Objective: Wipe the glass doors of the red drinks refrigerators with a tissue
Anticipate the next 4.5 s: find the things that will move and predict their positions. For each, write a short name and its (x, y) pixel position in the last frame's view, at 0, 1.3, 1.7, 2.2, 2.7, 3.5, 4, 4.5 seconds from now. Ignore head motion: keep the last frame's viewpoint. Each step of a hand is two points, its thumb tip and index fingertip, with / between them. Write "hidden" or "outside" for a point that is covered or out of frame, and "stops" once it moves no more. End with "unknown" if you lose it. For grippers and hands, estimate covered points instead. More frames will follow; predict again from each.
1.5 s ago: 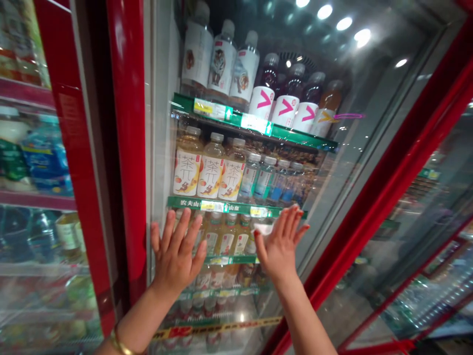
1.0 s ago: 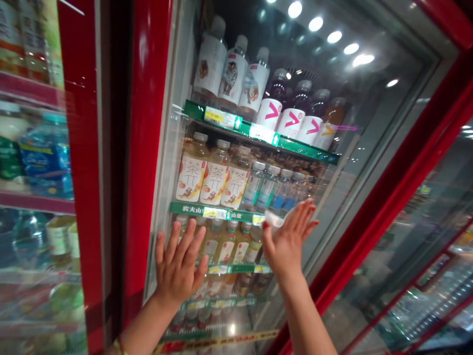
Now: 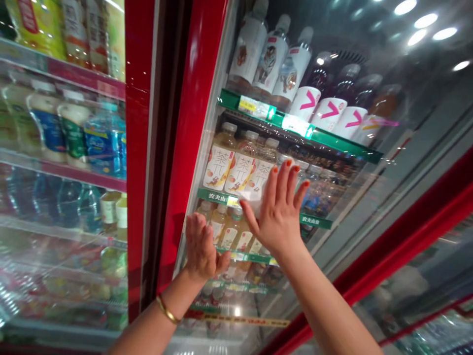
white tissue: (255, 195) (300, 264) (286, 266) (286, 271) (269, 263) (296, 260) (285, 282) (288, 307)
left hand: (227, 253)/(207, 231) (268, 230)/(283, 212) (265, 231)/(280, 212) (265, 232)/(280, 214) (265, 234)/(283, 220) (289, 273)/(273, 270) (281, 286)/(261, 284) (270, 282)/(258, 272)
right hand: (234, 207)/(262, 174) (285, 250)/(324, 247) (275, 254)/(310, 247) (273, 258)/(311, 255) (250, 254)/(289, 244) (296, 287)/(322, 259) (299, 309)/(306, 282) (309, 303)/(287, 262)

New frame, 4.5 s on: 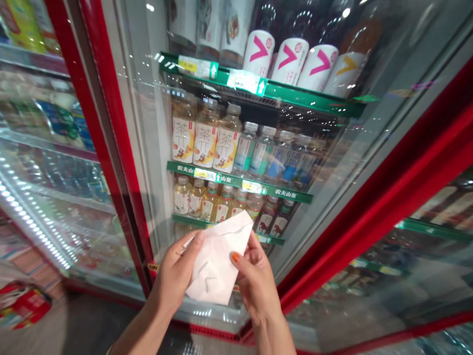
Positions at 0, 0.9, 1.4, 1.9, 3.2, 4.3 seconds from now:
white tissue: (220, 258) (188, 180) (174, 184) (172, 160) (243, 178) (206, 143)
left hand: (203, 235)/(209, 232) (212, 192)/(195, 166) (200, 196)/(180, 172) (210, 181)/(188, 151) (251, 196)/(273, 179) (235, 182)/(229, 140)
right hand: (232, 253)/(236, 224) (252, 198)/(240, 174) (251, 198)/(243, 175) (274, 196)/(279, 168) (266, 208)/(307, 177) (269, 207)/(302, 179)

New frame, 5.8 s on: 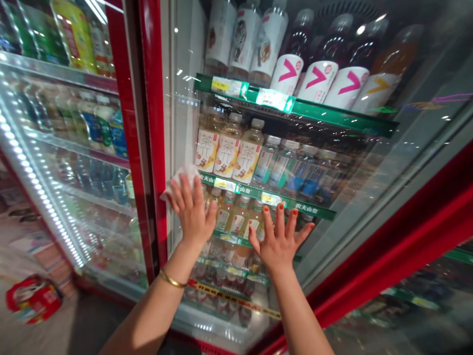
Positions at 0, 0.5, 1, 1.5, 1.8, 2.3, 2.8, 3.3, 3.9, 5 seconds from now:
white tissue: (183, 182) (195, 172) (213, 157) (251, 158) (251, 206) (233, 210) (215, 220) (198, 228) (181, 203) (220, 191)
left hand: (214, 206)/(198, 184) (223, 198)/(213, 174) (243, 190)/(232, 164) (272, 197)/(274, 169) (264, 224)/(279, 208) (247, 231)/(251, 213) (234, 241)/(233, 228) (220, 238)/(209, 224) (214, 216)/(193, 201) (243, 214)/(230, 192)
right hand: (251, 226)/(264, 209) (251, 228)/(265, 210) (276, 222)/(296, 201) (292, 235)/(317, 224) (294, 239)/(314, 229) (292, 242)/(313, 230) (298, 247)/(317, 234) (297, 248)/(318, 235) (298, 249)/(319, 236) (266, 226)/(273, 207)

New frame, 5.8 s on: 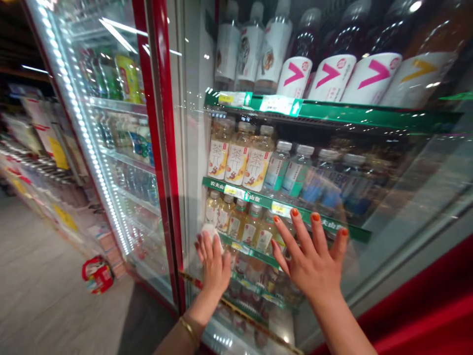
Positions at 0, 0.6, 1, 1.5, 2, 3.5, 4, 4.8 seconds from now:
white tissue: (211, 238) (204, 199) (201, 214) (221, 227) (212, 214) hidden (189, 220) (253, 276)
left hand: (229, 252)/(220, 235) (232, 228)/(216, 207) (227, 233)/(214, 212) (244, 251)/(238, 229) (237, 238)/(226, 216) unknown
right hand: (271, 237)/(275, 217) (272, 237)/(273, 216) (298, 256)/(310, 238) (301, 259)/(313, 244) (284, 256)/(305, 238) (286, 258)/(309, 242) (288, 256)/(307, 238) (300, 265)/(307, 242)

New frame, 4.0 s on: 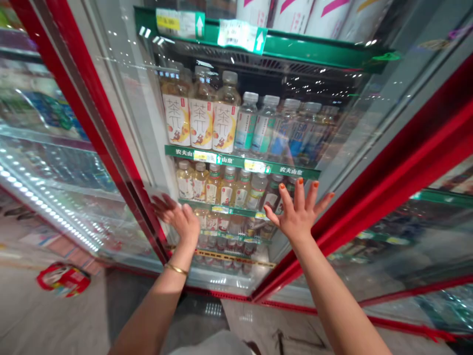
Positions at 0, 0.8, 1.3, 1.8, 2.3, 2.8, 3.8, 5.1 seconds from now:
white tissue: (161, 198) (236, 230) (240, 193) (240, 155) (233, 158) (194, 155) (159, 150) (177, 192)
left hand: (198, 213)/(176, 200) (252, 234)/(244, 217) (256, 209)/(257, 187) (255, 198)/(259, 166) (247, 201)/(252, 173) (218, 181)/(220, 157) (200, 176)/(172, 148) (200, 200)/(187, 181)
right hand: (263, 207)/(277, 187) (273, 210)/(278, 190) (275, 207)/(285, 191) (265, 208)/(293, 193) (261, 211)/(285, 193) (263, 213)/(281, 196) (241, 199)/(254, 183) (244, 201)/(254, 186)

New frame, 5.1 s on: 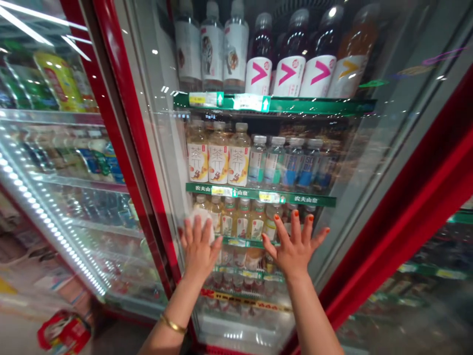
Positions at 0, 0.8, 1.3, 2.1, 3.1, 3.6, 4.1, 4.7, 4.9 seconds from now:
white tissue: (200, 224) (221, 208) (221, 215) (201, 202) (214, 189) (212, 171) (213, 169) (216, 185) (248, 234)
left hand: (220, 231)/(209, 213) (242, 225)/(231, 201) (238, 231)/(235, 208) (226, 220)/(221, 201) (241, 209)/(226, 186) (241, 196)/(227, 172) (242, 198)/(232, 172) (239, 208)/(225, 186) (262, 252)/(270, 237)
right hand: (264, 231)/(275, 216) (264, 230)/(275, 216) (264, 230)/(275, 216) (262, 229)/(274, 214) (263, 229)/(277, 215) (279, 238)/(291, 221) (285, 237)/(300, 223) stops

